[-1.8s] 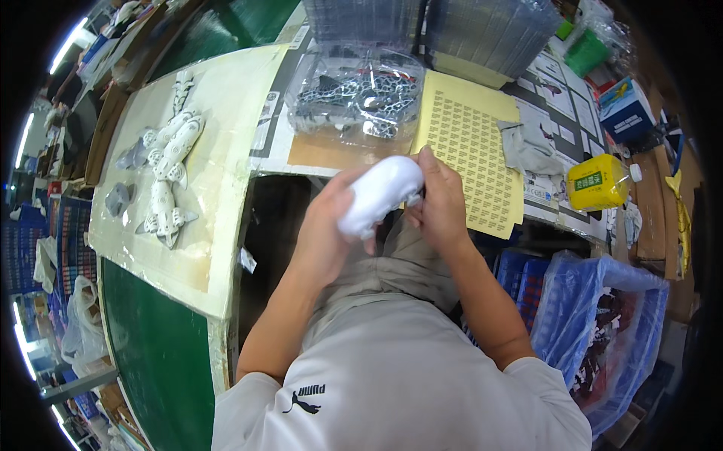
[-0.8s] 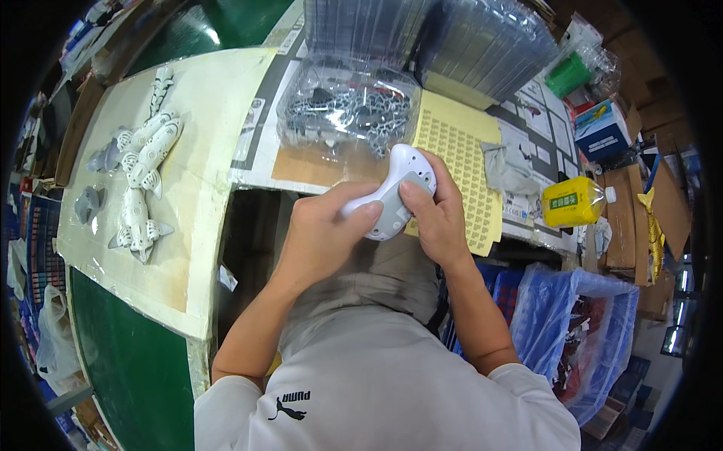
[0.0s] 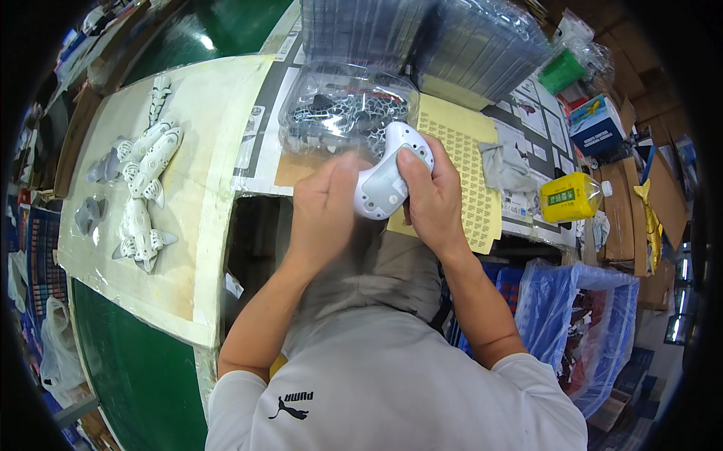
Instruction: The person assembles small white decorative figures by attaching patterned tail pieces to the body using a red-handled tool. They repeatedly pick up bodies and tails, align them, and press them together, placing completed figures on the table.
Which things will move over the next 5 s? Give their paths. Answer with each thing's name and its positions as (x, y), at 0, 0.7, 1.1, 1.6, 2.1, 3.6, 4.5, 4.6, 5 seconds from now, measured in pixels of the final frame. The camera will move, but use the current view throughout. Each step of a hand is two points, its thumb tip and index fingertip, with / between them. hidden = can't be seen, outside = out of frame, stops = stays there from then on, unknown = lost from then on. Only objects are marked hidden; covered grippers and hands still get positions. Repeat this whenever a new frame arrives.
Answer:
white game controller: (391, 173) (390, 113) (346, 60) outside outside outside hidden hidden hidden
clear blister pack with toy shark: (348, 113) (340, 116) (306, 99) (221, 18) (242, 13) outside outside outside hidden
white toy shark body: (139, 233) (139, 233) (139, 233) hidden hidden (128, 297) (160, 206) (174, 204) (198, 195)
segmented toy shark tail: (158, 98) (158, 98) (158, 98) (158, 98) (158, 98) (163, 102) (274, 197) (295, 198) (324, 188)
clear plastic blister tray: hidden hidden hidden outside outside (328, 117) stops
left hand: (348, 161)/(367, 172) (315, 81)/(296, 100) (242, 92)/(242, 74) (194, 31)/(197, 35) (240, 17)/(214, 14) (118, 311)/(128, 290) (127, 227)/(159, 175) (138, 225)/(170, 172) (169, 215)/(179, 162)
right hand: (400, 153)/(397, 140) (391, 107)/(421, 79) (366, 55)/(374, 38) outside outside (161, 92)/(171, 79) (267, 233)/(261, 178) (285, 232)/(281, 177) (308, 213)/(307, 177)

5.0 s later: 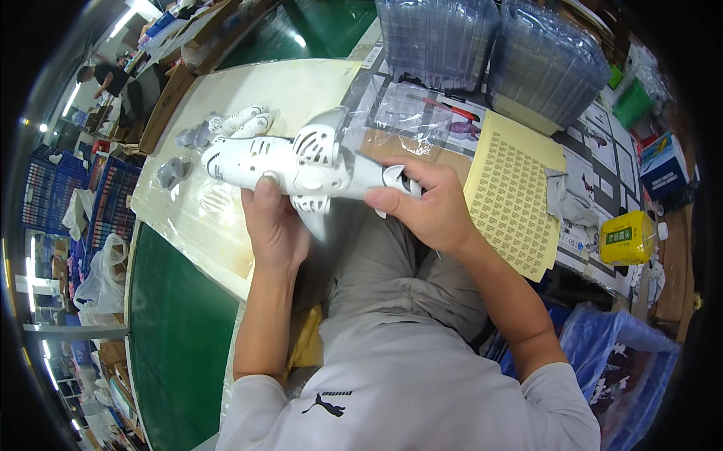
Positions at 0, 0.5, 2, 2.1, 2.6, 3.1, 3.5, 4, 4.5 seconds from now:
white toy shark body: (277, 165) (337, 191) (343, 227) (345, 224) (356, 234) (427, 117) (389, 123) (387, 122) (397, 125)
segmented toy shark tail: (386, 182) (413, 165) (426, 189) (432, 190) (442, 205) (477, 127) (415, 107) (428, 114) (440, 125)
clear plastic blister tray: (404, 122) (404, 122) (404, 122) (404, 122) (404, 122) (404, 122) (407, 145) (409, 140) (412, 134)
left hand: (249, 176)/(265, 139) (309, 208)/(307, 172) (336, 206)/(350, 175) (345, 208)/(360, 176) (350, 232)/(379, 190) (391, 144)/(367, 119) (393, 169)/(365, 151) (375, 134)/(378, 109) (357, 154)/(364, 132)
right hand: (367, 199)/(373, 170) (425, 113)/(383, 148) (411, 186)/(407, 192) (415, 189)/(413, 195) (434, 197)/(424, 215) (439, 142)/(439, 101) (410, 124)/(416, 103) (419, 139)/(421, 108) (525, 60)/(536, 51)

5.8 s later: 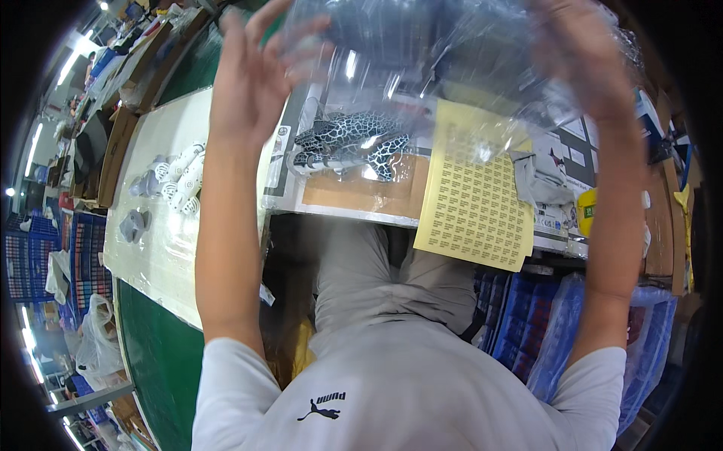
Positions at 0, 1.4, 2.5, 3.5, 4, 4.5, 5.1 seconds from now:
clear plastic blister lid: (452, 73) (353, 128) stops
white game controller: hidden (141, 193) (410, 230) (389, 219) (408, 217) (432, 224) (427, 224)
left hand: (286, 13)/outside (163, 181)/(152, 178) (323, 177)/(378, 172) (327, 182)/(363, 172) (369, 201)/(378, 167) (426, 262)/(400, 188) (404, 229)/(395, 208)
right hand: (492, 18)/(475, 16) (455, 121)/(447, 123) (398, 160)/(367, 170) (395, 204)/(371, 205) (448, 182)/(428, 192) (446, 219)/(441, 165) (427, 197)/(438, 160)

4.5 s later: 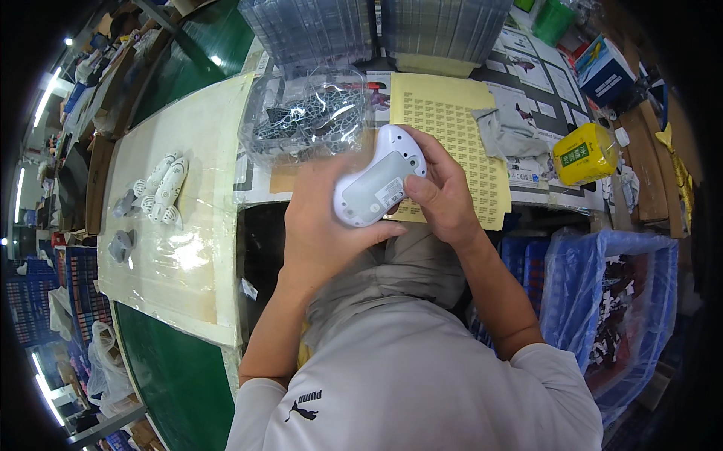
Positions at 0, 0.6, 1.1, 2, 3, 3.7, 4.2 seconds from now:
white toy shark body: (288, 122) (288, 122) (285, 132) (191, 54) (169, 63) hidden hidden
clear plastic blister tray: (307, 126) (307, 126) (314, 129) (201, 49) (173, 56) hidden hidden
clear plastic blister lid: (307, 114) (307, 114) (299, 118) (194, 44) (171, 53) hidden hidden
white game controller: (378, 178) (377, 182) (334, 108) (187, 27) (168, 41) hidden hidden
clear plastic blister tray: hidden hidden hidden outside outside (317, 136) (321, 118)
left hand: (395, 228)/(352, 156) (364, 198)/(354, 180) (270, 106)/(266, 117) (187, 54)/(178, 78) (185, 200)/(173, 190) (295, 148)/(299, 127) (347, 195)/(325, 178)
right hand: (404, 179)/(394, 129) (382, 162)/(391, 126) (343, 96)/(363, 61) outside outside (624, 189)/(612, 174) (588, 338)/(584, 350)

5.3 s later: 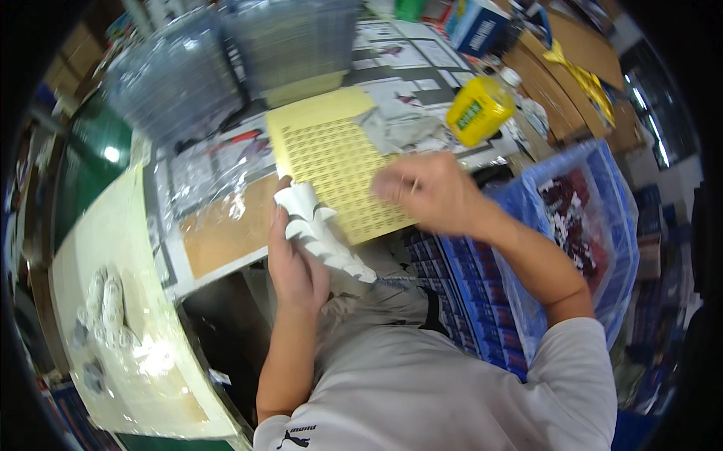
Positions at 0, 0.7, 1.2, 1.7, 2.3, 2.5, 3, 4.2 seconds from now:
segmented toy shark tail: (322, 237) (293, 234) (296, 243) (302, 246) (308, 230) (314, 230) (291, 260) (284, 269)
light grey wiping cloth: (393, 129) (371, 120) (382, 128) (409, 120) (377, 71) (334, 169) (319, 179) (389, 189)
left hand: (279, 205)/(297, 179) (265, 201)/(287, 176) (267, 209)/(290, 182) (273, 210)/(297, 185) (271, 193)/(300, 169) (282, 192)/(304, 169) (250, 221)/(289, 211) (241, 243)/(267, 214)
right hand: (390, 199)/(386, 181) (371, 122)/(379, 111) (393, 121)/(392, 114) (445, 148)/(436, 143) (394, 71)/(396, 70) (347, 151)/(346, 134) (322, 142)/(300, 159) (362, 151)/(358, 163)

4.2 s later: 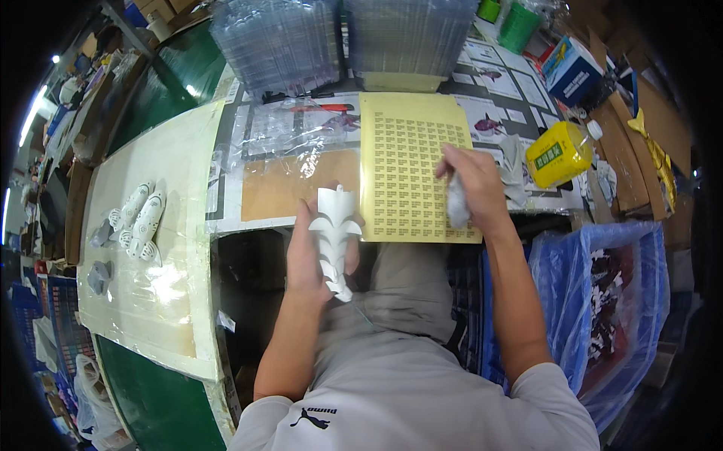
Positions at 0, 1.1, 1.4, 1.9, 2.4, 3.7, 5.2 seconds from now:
segmented toy shark tail: (334, 240) (329, 257) (323, 262) (323, 271) (325, 276) stops
light grey wiping cloth: (458, 201) (405, 276) (389, 286) hidden hidden hidden hidden
red utility knife: (324, 108) (365, 203) (350, 233) (333, 243) (328, 248) (338, 230) hidden
left hand: (301, 201)/(336, 184) (297, 215)/(337, 217) (293, 224)/(330, 224) (294, 236)/(314, 226) (301, 241)/(317, 232) (292, 242)/(320, 237) (300, 245)/(322, 238)
right hand: (444, 156)/(436, 166) (379, 226)/(366, 213) (361, 243)/(352, 229) (337, 244)/(333, 233) (335, 250)/(332, 244) (348, 234)/(347, 230) (341, 256)/(334, 251)

